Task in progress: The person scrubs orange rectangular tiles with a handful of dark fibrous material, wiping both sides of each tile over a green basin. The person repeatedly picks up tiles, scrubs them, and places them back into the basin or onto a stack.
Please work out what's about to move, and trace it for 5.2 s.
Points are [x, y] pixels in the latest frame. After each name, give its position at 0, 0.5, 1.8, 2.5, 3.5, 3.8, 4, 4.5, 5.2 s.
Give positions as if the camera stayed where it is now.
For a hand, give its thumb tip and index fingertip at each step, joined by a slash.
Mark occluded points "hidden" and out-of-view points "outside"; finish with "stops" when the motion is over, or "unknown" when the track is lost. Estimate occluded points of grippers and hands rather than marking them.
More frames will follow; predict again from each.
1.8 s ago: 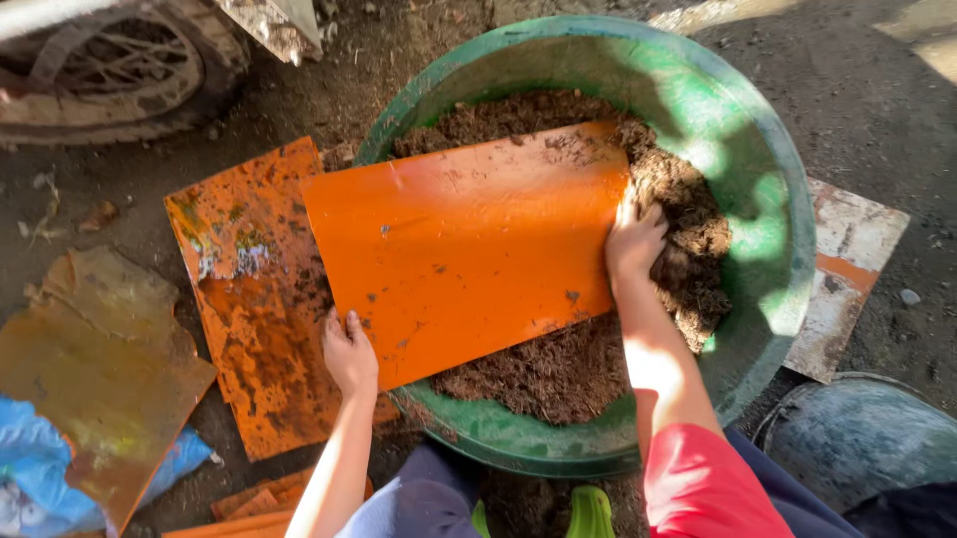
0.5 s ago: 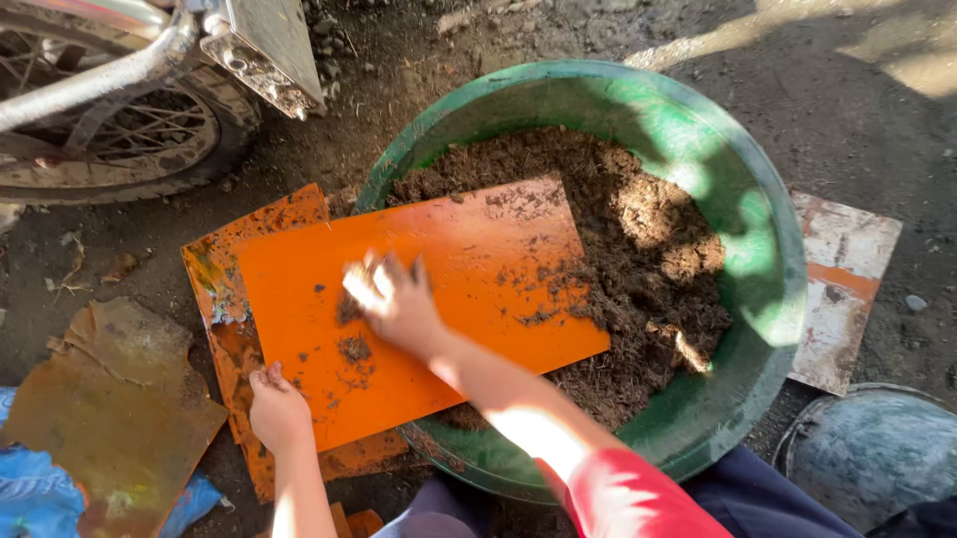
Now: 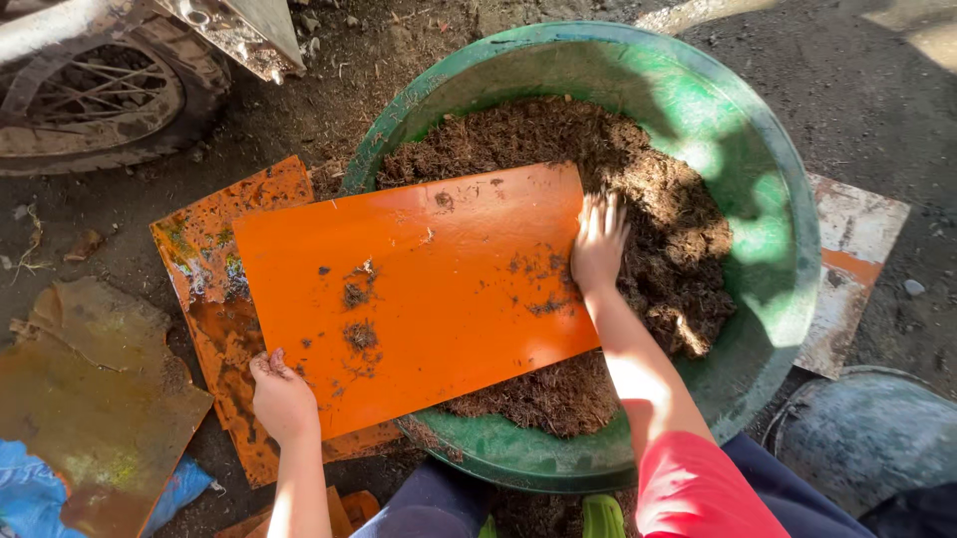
orange rectangular tile: [416, 296] [415, 278] [468, 254] [462, 268] [469, 252] [462, 255] [461, 254] [471, 259] [451, 241]
handful of dark fibrous material: [606, 209] [372, 281] [524, 301] [531, 153] [386, 325] [609, 260] [546, 250] [408, 170] [513, 302]
left hand: [277, 357]/[273, 358] [274, 346]/[265, 342] [333, 326]/[334, 311] [336, 342]/[325, 327] [315, 329]/[298, 307] [337, 322]/[331, 306] [337, 321]/[336, 303] [327, 334]/[333, 321] [334, 271]/[324, 287]
right hand: [588, 223]/[594, 192] [356, 300]/[351, 265] [503, 306]/[504, 273] [515, 156]/[508, 136] [367, 364]/[347, 337] [577, 256]/[573, 245] [522, 253]/[526, 241] [384, 191]/[381, 174] [495, 313]/[495, 278]

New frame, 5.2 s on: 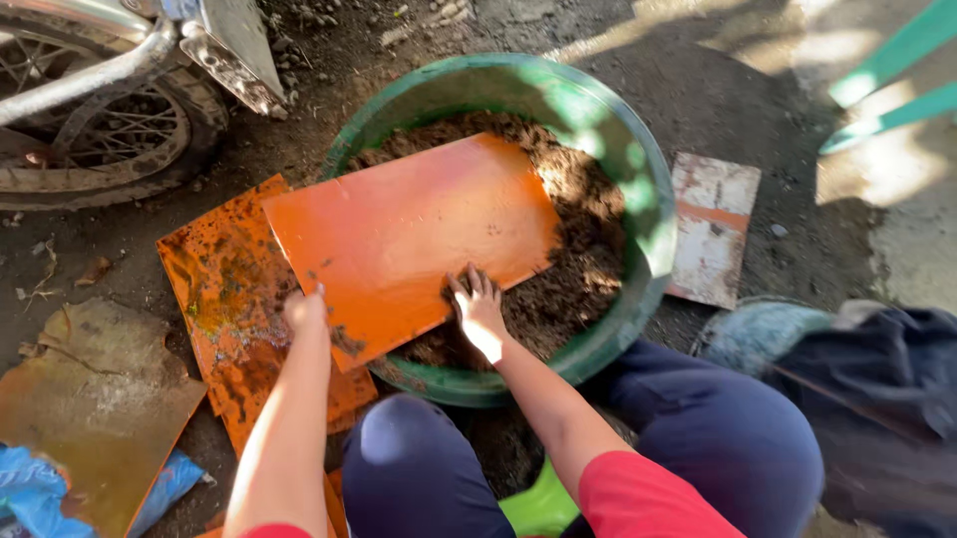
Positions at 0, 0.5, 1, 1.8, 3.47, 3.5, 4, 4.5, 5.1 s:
orange rectangular tile: [414, 244] [423, 193] [440, 96] [396, 256] [409, 272] [411, 272] [406, 277] stops
handful of dark fibrous material: [470, 287] hidden hidden hidden [435, 244] [412, 254] [492, 187] [368, 214] [485, 157]
right hand: [455, 298]/[453, 268] [517, 304]/[535, 281] [503, 300]/[528, 276] [505, 319]/[485, 301] [410, 269]/[405, 252] [389, 276]/[384, 259] [467, 190]/[478, 170] [347, 240]/[354, 219] [467, 168]/[467, 141]

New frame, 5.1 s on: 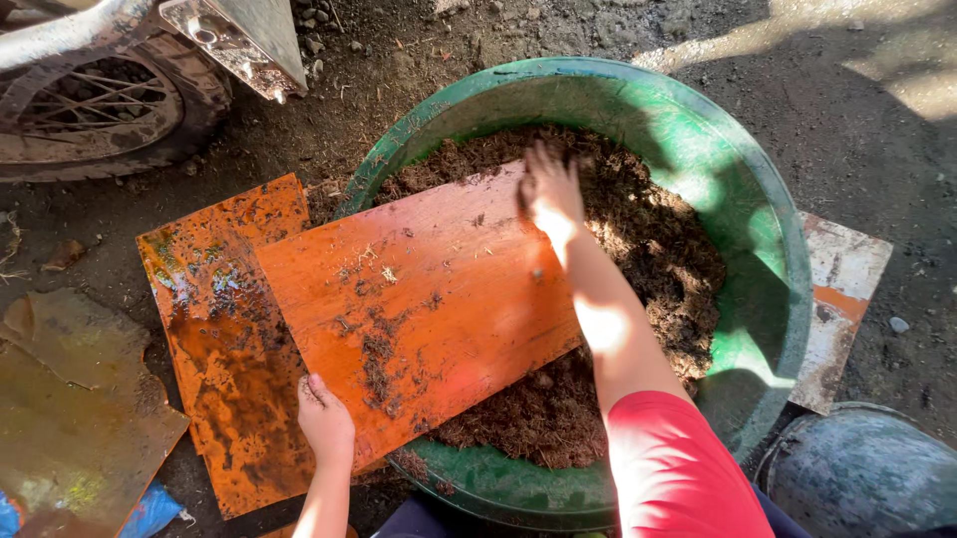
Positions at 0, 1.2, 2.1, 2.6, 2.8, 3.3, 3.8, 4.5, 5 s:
orange rectangular tile: [431, 306] [448, 278] [450, 288] [475, 279] [475, 278] [478, 266] [476, 272] [463, 279] [458, 284]
handful of dark fibrous material: [546, 172] [552, 322] [476, 336] [496, 198] [416, 202] [379, 348] [448, 221] [348, 316] [526, 311]
left hand: [314, 375]/[320, 381] [324, 343]/[325, 340] [330, 352]/[331, 350] [342, 353]/[342, 337] [343, 354]/[345, 337] [322, 370]/[343, 339] [322, 370]/[354, 348] [286, 411]/[307, 351] [276, 413]/[307, 347]
right hand: [522, 183]/[526, 147] [522, 345]/[544, 306] [474, 343]/[470, 319] [474, 200]/[490, 177] [406, 208]/[406, 184] [379, 371]/[350, 361] [432, 227]/[433, 220] [356, 328]/[328, 312] [500, 319]/[502, 291]

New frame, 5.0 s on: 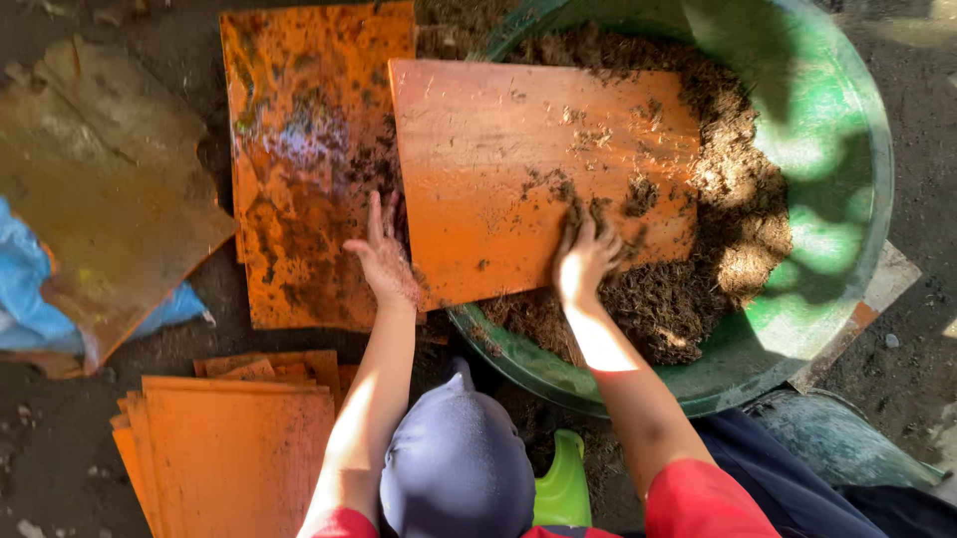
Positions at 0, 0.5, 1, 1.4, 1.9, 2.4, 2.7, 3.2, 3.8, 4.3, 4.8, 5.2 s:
orange rectangular tile: [544, 176] [544, 178] [533, 187] [518, 194] [513, 199] [495, 199] [499, 187] [502, 184] [499, 182] [533, 182] [545, 184] [547, 184]
handful of dark fibrous material: [588, 227] [440, 275] [554, 185] [561, 113] [582, 133] [647, 79] [681, 118] [576, 224] [687, 195] [520, 215] [580, 78] [480, 68]
left hand: [341, 241]/[374, 193] [331, 213]/[395, 203] [405, 206]/[397, 193] [381, 215]/[371, 208] [379, 215]/[368, 209] [369, 220]/[361, 213] [372, 223]/[366, 218] [377, 213]/[371, 199] [355, 212]/[344, 200] [392, 194]/[391, 189] [401, 202]/[390, 192] [407, 202]/[395, 193]
right hand: [559, 228]/[572, 201] [436, 303]/[411, 286] [525, 192]/[548, 160] [520, 136]/[517, 104] [546, 156]/[554, 118] [630, 76]/[631, 51] [663, 113]/[669, 102] [534, 226]/[561, 200] [676, 185]/[676, 175] [496, 223]/[500, 192] [559, 75]/[587, 55] [464, 71]/[475, 43]

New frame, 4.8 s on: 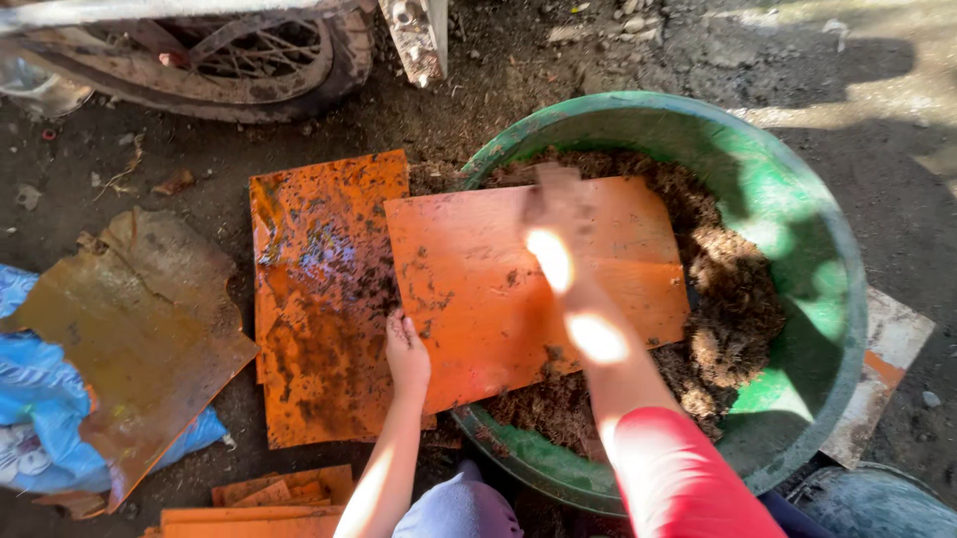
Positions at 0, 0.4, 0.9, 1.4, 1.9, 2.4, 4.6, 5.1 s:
orange rectangular tile: [535, 284] [534, 285] [532, 284] [524, 287] [525, 286] [532, 279] hidden outside
handful of dark fibrous material: [553, 191] [464, 196] [504, 350] [446, 294] [671, 253] [491, 355] hidden hidden
left hand: [405, 315]/[396, 306] [411, 314]/[401, 306] [388, 321]/[399, 313] [376, 326]/[382, 316] [372, 330]/[379, 320] [366, 310]/[371, 301] unknown
right hand: [534, 191]/[556, 172] [450, 200]/[457, 178] [498, 365]/[488, 359] [415, 319]/[424, 286] [645, 240]/[664, 231] [473, 368]/[472, 341] [677, 270]/[672, 241] [676, 271]/[671, 241]

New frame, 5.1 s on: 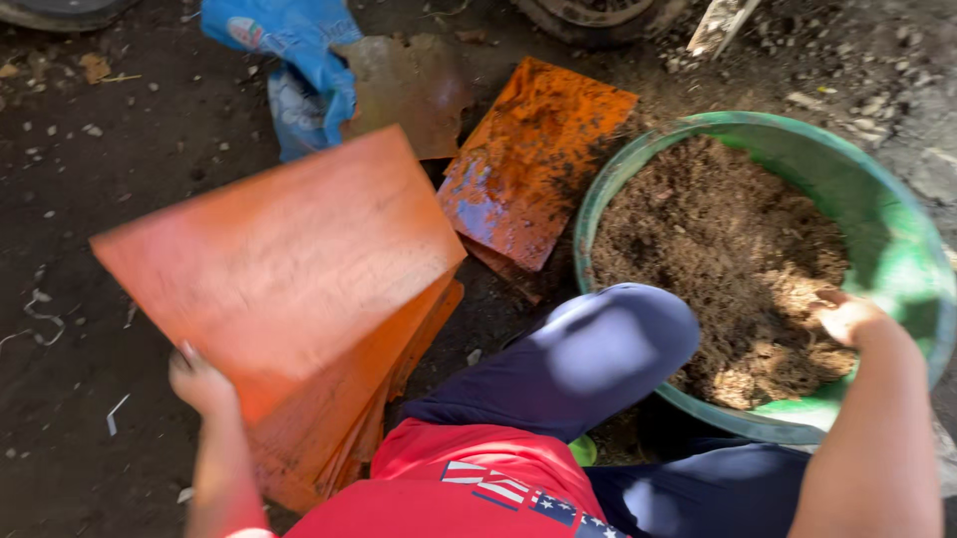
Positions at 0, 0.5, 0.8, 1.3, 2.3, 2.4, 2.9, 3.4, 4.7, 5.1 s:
orange rectangular tile: [284, 269] [311, 338] [359, 299] stops
stained orange rectangular tile: [531, 161] [531, 161] [531, 161] [537, 164] [483, 108] [484, 108] [506, 64] [716, 204] [713, 199] [704, 202]
left hand: [185, 333]/[198, 340] [263, 402]/[241, 416] [479, 265]/[473, 252] [541, 239]/[536, 246] [446, 125]/[443, 119] [434, 121]/[433, 107] [423, 95]/[430, 65] [648, 199]/[651, 186] [639, 139]/[634, 151] [636, 138]/[628, 129]
right hand: [796, 298]/[803, 282] [775, 289]/[782, 276] [781, 274]/[794, 260] [808, 284]/[819, 270] [816, 275]/[817, 259] [821, 275]/[821, 258] [834, 309]/[836, 307] [652, 316]/[648, 300] [598, 281]/[624, 248] [602, 279]/[606, 259]

